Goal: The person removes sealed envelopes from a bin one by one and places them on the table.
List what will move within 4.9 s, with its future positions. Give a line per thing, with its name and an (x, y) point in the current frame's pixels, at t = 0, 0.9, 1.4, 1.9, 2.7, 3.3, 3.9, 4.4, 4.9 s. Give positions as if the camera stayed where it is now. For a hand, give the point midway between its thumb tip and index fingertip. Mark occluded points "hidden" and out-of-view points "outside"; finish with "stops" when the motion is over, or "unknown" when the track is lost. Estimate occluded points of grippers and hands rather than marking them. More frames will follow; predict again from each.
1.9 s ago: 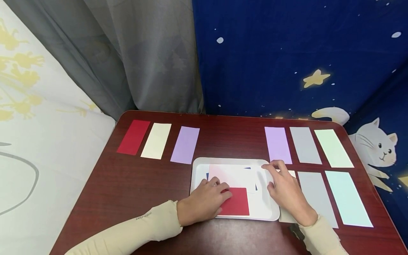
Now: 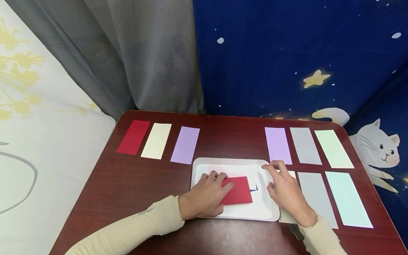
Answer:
red envelope: (229, 192) (216, 173) (195, 168) (171, 165) (136, 168) (120, 174) (119, 176) (114, 180) (114, 180)
left hand: (221, 195) (209, 177) (187, 173) (162, 171) (128, 173) (112, 177) (120, 173) (161, 162) (201, 163)

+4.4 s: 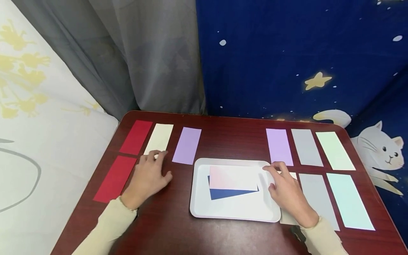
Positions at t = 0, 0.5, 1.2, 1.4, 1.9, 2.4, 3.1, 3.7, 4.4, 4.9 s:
left hand: (162, 162) (202, 164) (226, 182) (226, 183) (227, 187) (226, 187) (226, 186) (226, 185) (224, 184) (222, 182)

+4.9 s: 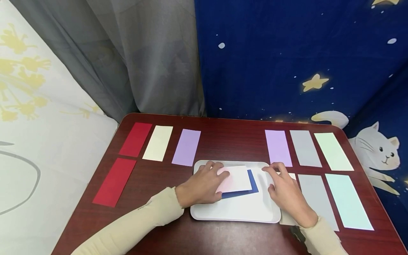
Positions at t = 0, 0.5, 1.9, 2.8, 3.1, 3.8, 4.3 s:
pale pink envelope: (228, 180) (224, 179) (212, 175) (194, 172) (187, 169) (169, 172) (157, 178)
left hand: (221, 183) (218, 183) (205, 179) (186, 175) (178, 173) (162, 175) (152, 179)

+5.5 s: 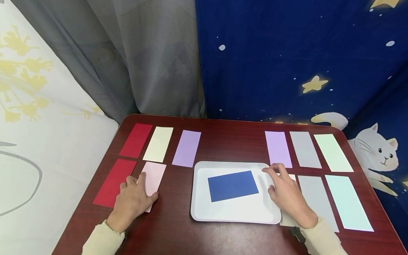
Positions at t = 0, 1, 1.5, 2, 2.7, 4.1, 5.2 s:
dark blue envelope: (233, 186) (233, 186) (233, 186) (233, 186) (234, 185) (235, 183) (217, 179)
left hand: (145, 185) (170, 169) (199, 166) (218, 179) (225, 189) (226, 185) (210, 182)

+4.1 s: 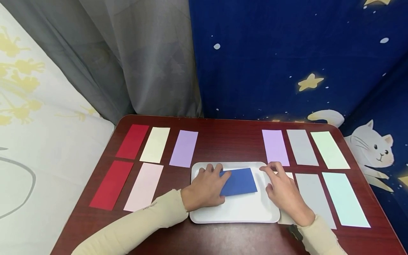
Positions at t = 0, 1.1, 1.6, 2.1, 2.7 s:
dark blue envelope: (232, 183) (215, 179) (198, 179) (184, 181) (175, 187)
left hand: (223, 184) (208, 182) (191, 182) (180, 184) (175, 188)

